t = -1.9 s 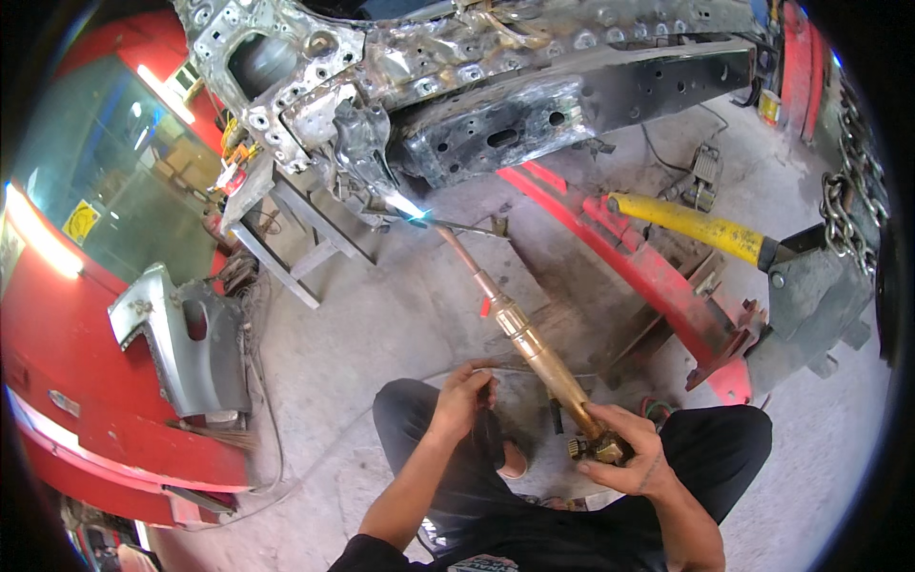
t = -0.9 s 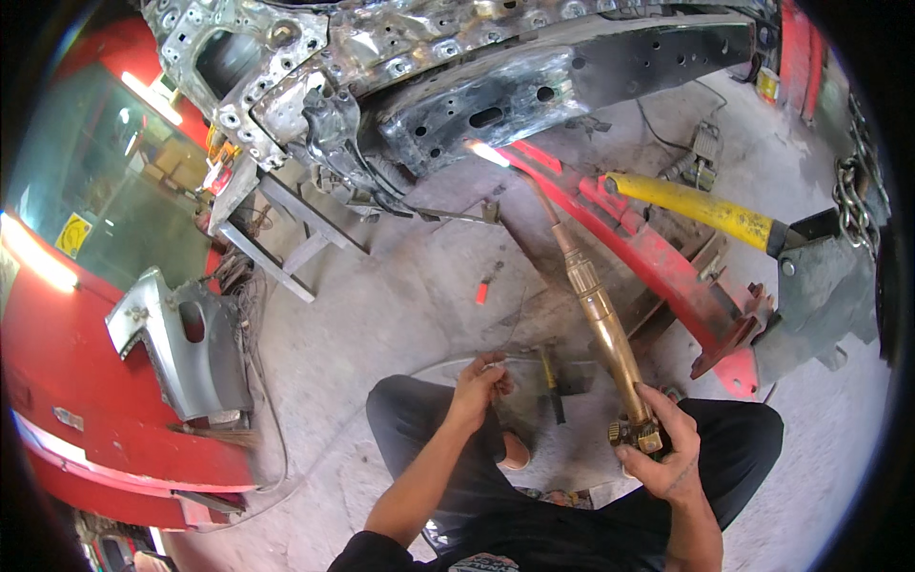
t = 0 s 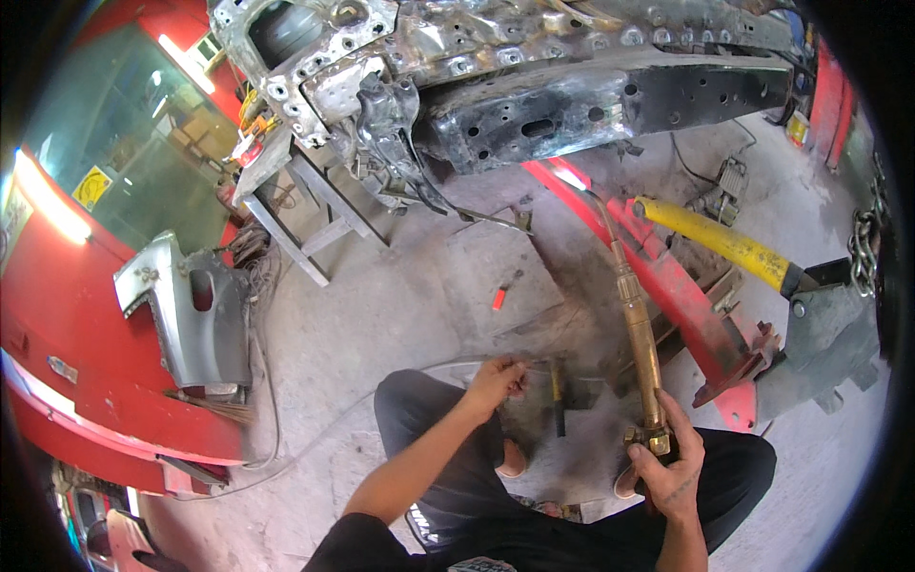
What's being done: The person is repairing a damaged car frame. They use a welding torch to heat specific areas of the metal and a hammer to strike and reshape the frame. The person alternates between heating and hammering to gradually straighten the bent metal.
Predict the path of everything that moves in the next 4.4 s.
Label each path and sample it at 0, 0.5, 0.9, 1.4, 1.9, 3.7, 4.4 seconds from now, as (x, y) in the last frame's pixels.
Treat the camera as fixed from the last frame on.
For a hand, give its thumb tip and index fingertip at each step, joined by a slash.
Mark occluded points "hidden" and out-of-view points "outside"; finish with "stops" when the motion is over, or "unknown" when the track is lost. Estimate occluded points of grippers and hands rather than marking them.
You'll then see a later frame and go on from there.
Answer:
brass welding torch: (635, 315) (644, 312) (639, 314) (646, 322) (650, 326) (638, 324) (643, 315)
thin welding filler rod: (538, 352) (534, 313) (532, 321) hidden hidden hidden hidden
left hand: (522, 364)/(530, 366) (515, 326)/(522, 327) (506, 325)/(507, 327) (484, 317)/(484, 319) (501, 276)/(493, 251) (402, 176)/(418, 172) (413, 190)/(424, 189)
right hand: (633, 455)/(658, 394) (642, 436)/(665, 383) (637, 434)/(658, 383) (638, 441)/(657, 393) (639, 449)/(662, 397) (635, 445)/(652, 394) (635, 438)/(653, 390)

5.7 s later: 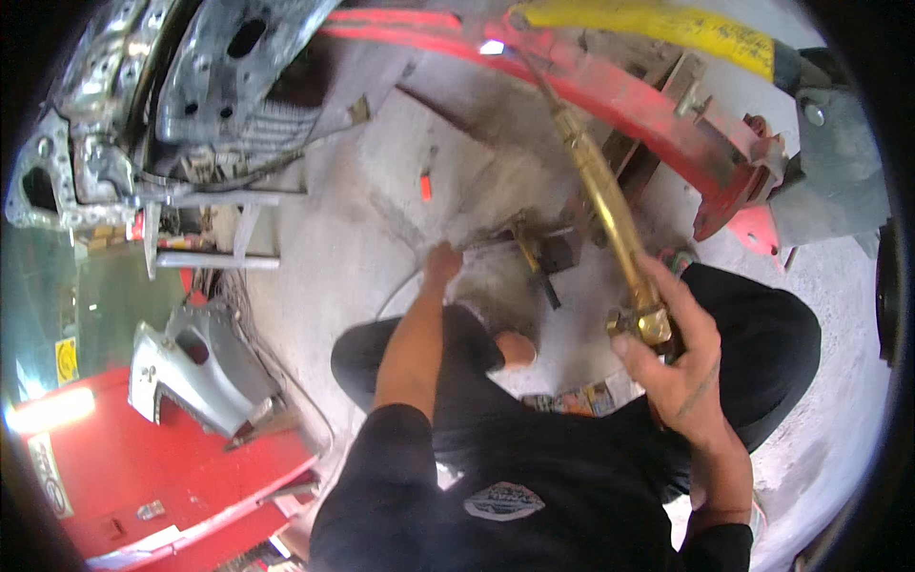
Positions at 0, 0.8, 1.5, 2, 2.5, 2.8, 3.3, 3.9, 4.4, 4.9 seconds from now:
brass welding torch: (595, 176) (583, 170) (665, 99) outside (407, 49) (405, 9) (247, 51) (233, 48) (239, 51) (250, 46)
thin welding filler rod: hidden (489, 202) (433, 164) (201, 85) (234, 81) (256, 98) (180, 128) (152, 110) (144, 95) (145, 101)
left hand: (452, 258)/(441, 252) (498, 243)/(493, 236) (438, 264)/(441, 240) (238, 168)/(260, 146) (269, 197)/(284, 171) (286, 230)/(296, 204) (214, 257)/(212, 230) (182, 231)/(182, 208) (176, 224)/(176, 201) (175, 214)/(170, 194)
right hand: (615, 347)/(629, 258) (611, 343)/(631, 260) (690, 402)/(721, 279) (698, 395)/(740, 193) (595, 388)/(603, 225) (595, 351)/(585, 190) (429, 295)/(388, 155) (394, 268)/(360, 139) (408, 241)/(363, 125) (413, 228)/(364, 117)

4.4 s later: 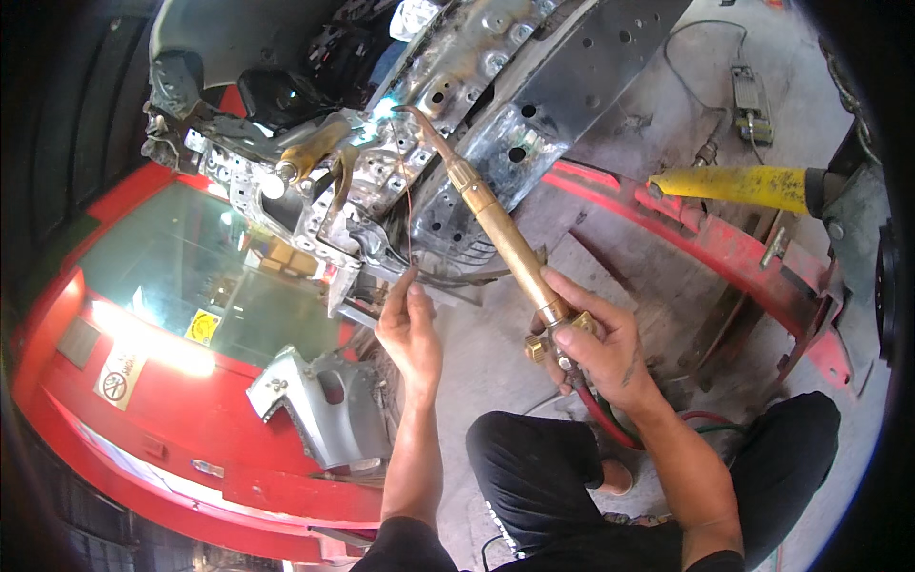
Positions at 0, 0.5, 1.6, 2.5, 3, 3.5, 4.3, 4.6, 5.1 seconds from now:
brass welding torch: (490, 217) (496, 216) (491, 215) (488, 241) (503, 252) (509, 249) (566, 367) (562, 366) (510, 262)
yellow-handled hammer: hidden hidden hidden hidden hidden hidden (648, 388) (646, 394) (637, 331)
thin welding filler rod: (407, 197) (407, 201) (403, 200) (518, 256) (535, 223) (525, 180) hidden hidden hidden
left hand: (416, 287)/(414, 272) (416, 281)/(411, 267) (411, 274)/(408, 261) (465, 300)/(482, 296) (498, 317)/(529, 316) (510, 291)/(539, 291) (570, 402)/(580, 402) (569, 403)/(576, 401) (531, 288)/(533, 290)
right hand: (555, 337)/(545, 274) (559, 332)/(547, 270) (554, 341)/(544, 273) (541, 382)/(538, 317) (545, 393)/(548, 332) (550, 396)/(558, 328) (655, 416)/(660, 401) (640, 422)/(657, 405) (653, 378)/(660, 365)

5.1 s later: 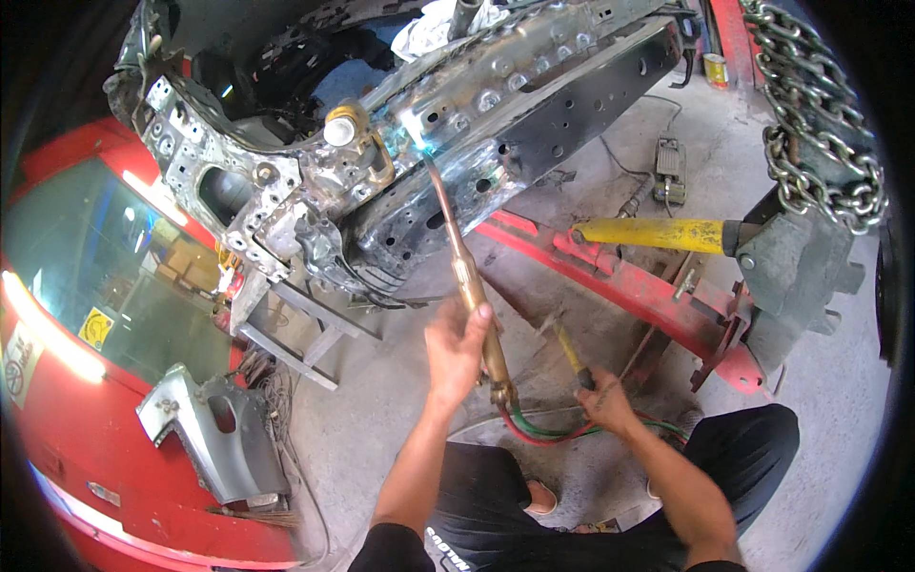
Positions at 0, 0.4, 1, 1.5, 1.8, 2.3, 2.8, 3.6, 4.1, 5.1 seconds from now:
brass welding torch: (467, 280) (457, 238) (456, 230) (449, 230) (452, 230) (445, 231) (449, 230) (501, 376) (520, 421) (527, 423)
yellow-handled hammer: (570, 352) (627, 307) (595, 302) (589, 307) (584, 314) (573, 316) (574, 311) (487, 150) (464, 108) (457, 163)
left hand: (488, 305)/(485, 309) (472, 246)/(468, 255) (470, 235)/(466, 246) (467, 240)/(462, 246) (466, 240)/(461, 250) (465, 241)/(458, 247) (468, 242)/(462, 249) (508, 394)/(504, 394) (525, 429)/(524, 432) (532, 433)/(532, 438)
right hand: (578, 396)/(583, 386) (625, 360)/(623, 344) (612, 342)/(615, 335) (610, 346)/(611, 334) (607, 352)/(608, 337) (601, 356)/(602, 335) (603, 354)/(608, 335) (545, 166)/(541, 140) (493, 106)/(504, 83) (499, 149)/(504, 121)

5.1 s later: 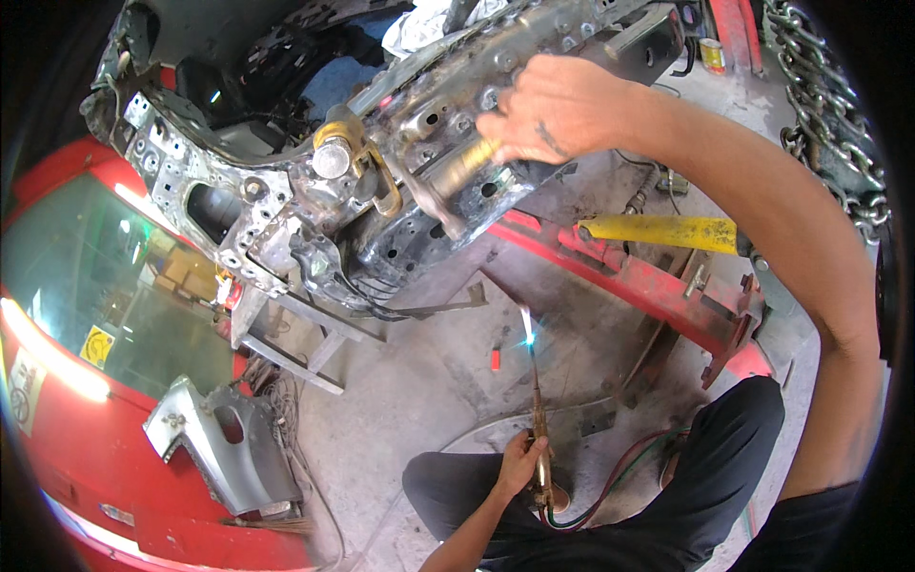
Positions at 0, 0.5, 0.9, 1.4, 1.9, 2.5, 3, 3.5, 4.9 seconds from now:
yellow-handled hammer: (462, 167) (456, 146) (458, 116) (467, 110) (483, 138) (507, 81) (522, 120) (544, 92) (484, 63)
right hand: (506, 151)/(511, 119) (496, 127)/(504, 91) (502, 129)/(514, 96) (516, 111)/(536, 78) (526, 122)/(540, 83) (548, 80)/(564, 47) (548, 86)/(564, 51) (566, 121)/(580, 107) (507, 112)/(507, 69)

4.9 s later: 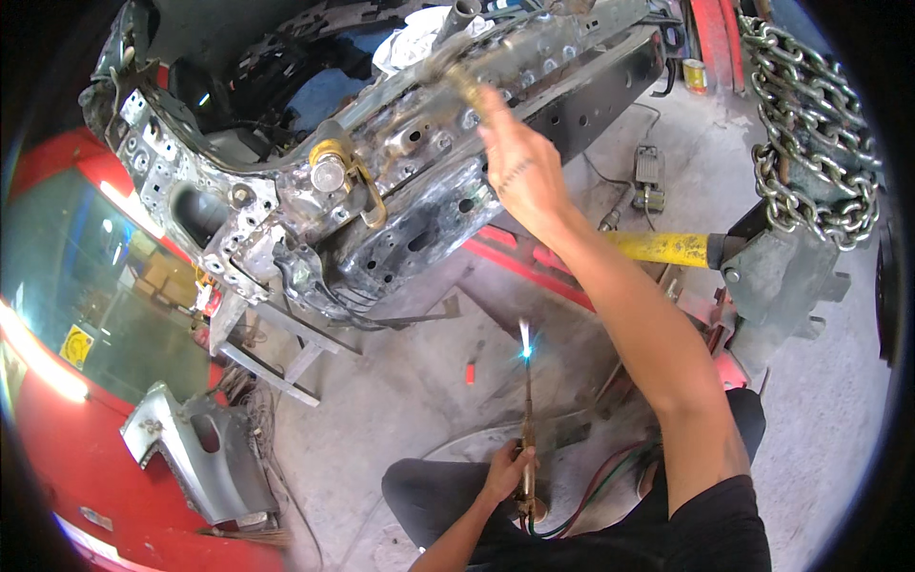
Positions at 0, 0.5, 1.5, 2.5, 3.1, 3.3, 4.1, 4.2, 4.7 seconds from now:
yellow-handled hammer: (465, 86) (436, 98) (396, 112) (395, 119) (471, 145) (474, 189) (424, 155) (417, 163) (419, 213)
right hand: (483, 133)/(485, 92) (466, 145)/(455, 95) (437, 156)/(422, 108) (447, 168)/(424, 114) (490, 183)/(488, 159) (507, 214)/(513, 210) (462, 171)/(451, 145) (461, 167)/(449, 141) (440, 193)/(449, 169)

